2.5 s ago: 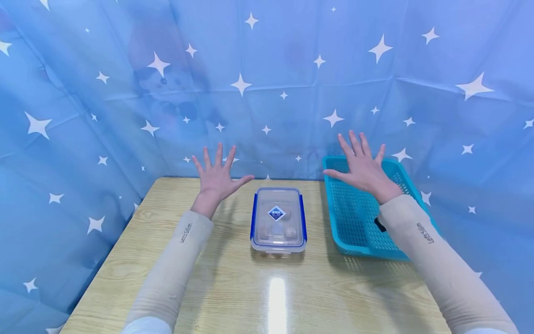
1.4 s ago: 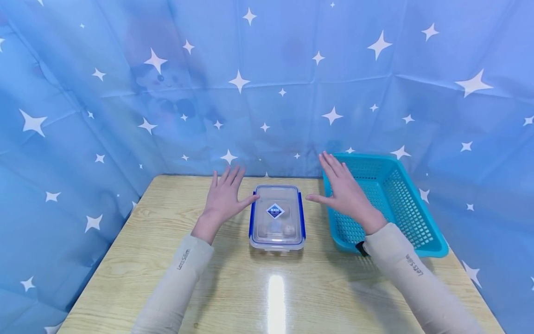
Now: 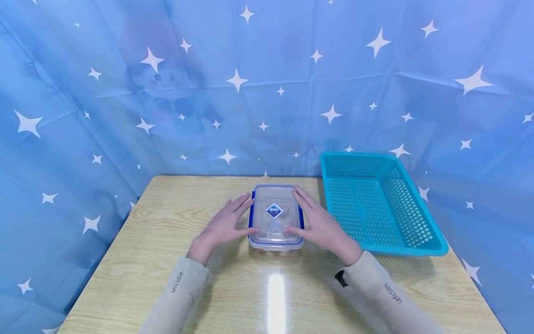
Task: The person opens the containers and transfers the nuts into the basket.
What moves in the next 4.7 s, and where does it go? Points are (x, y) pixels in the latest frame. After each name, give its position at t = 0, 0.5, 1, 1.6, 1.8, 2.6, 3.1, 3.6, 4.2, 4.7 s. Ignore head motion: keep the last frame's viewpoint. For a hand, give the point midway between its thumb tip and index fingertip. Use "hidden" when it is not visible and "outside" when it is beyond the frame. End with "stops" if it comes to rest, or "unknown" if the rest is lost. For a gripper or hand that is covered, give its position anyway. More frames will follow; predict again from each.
left hand: (262, 215) (265, 226) stops
right hand: (295, 210) (291, 217) (295, 219) (299, 222) (299, 223) (304, 218) (308, 216) stops

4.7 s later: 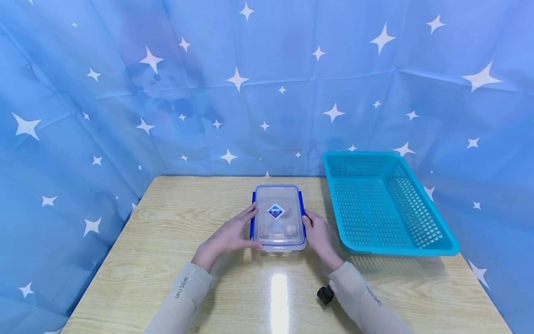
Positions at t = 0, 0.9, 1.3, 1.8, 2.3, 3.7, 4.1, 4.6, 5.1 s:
right hand: (311, 213) (316, 212) (318, 212) (313, 212) (307, 216) (300, 227) stops

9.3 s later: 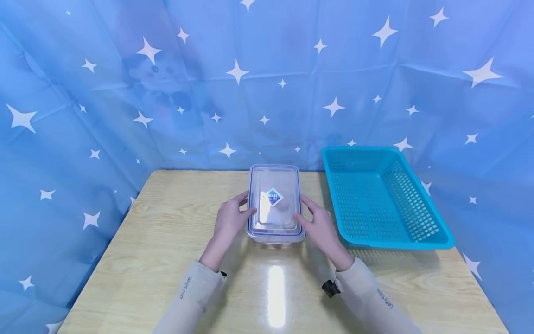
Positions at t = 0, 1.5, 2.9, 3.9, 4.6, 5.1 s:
clear plastic lid with blue seal: (275, 200) (272, 164) (267, 173) (261, 173) (249, 180) (226, 189)
left hand: (259, 199) (248, 167) (248, 177) (240, 185) (230, 195) (207, 204)
right hand: (305, 204) (306, 174) (302, 178) (295, 186) (280, 195) (255, 204)

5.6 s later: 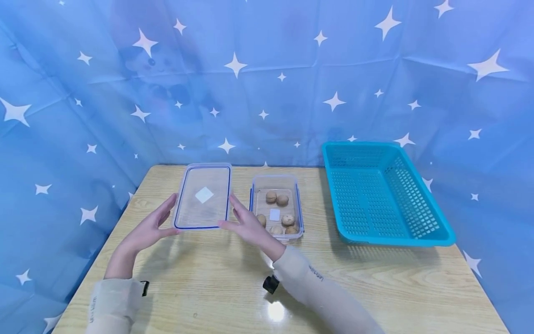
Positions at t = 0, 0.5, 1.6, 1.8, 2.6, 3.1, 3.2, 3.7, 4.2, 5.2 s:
clear plastic lid with blue seal: (204, 197) (201, 206) (201, 215) stops
left hand: (186, 211) (182, 219) (184, 228) (185, 224) (208, 201) (222, 193) (225, 193) (245, 199) (257, 207) (262, 216)
right hand: (231, 207) (225, 214) (224, 220) (223, 216) (234, 199) (251, 193) (254, 192) (265, 195) (267, 203) (265, 215)

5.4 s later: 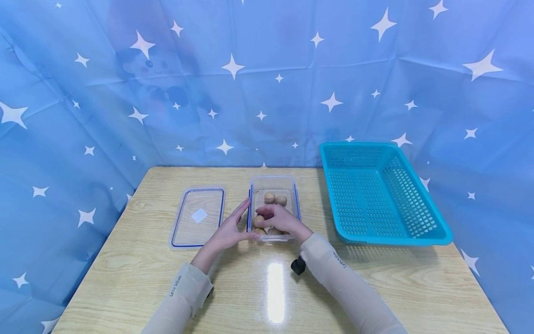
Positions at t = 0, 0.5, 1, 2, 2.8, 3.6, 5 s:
walnut: (259, 222) (259, 222) (260, 221) (264, 204) (281, 186) (312, 164) (345, 166)
right hand: (263, 216) (264, 219) (264, 218) (270, 203) (287, 182) (319, 161) (354, 164)

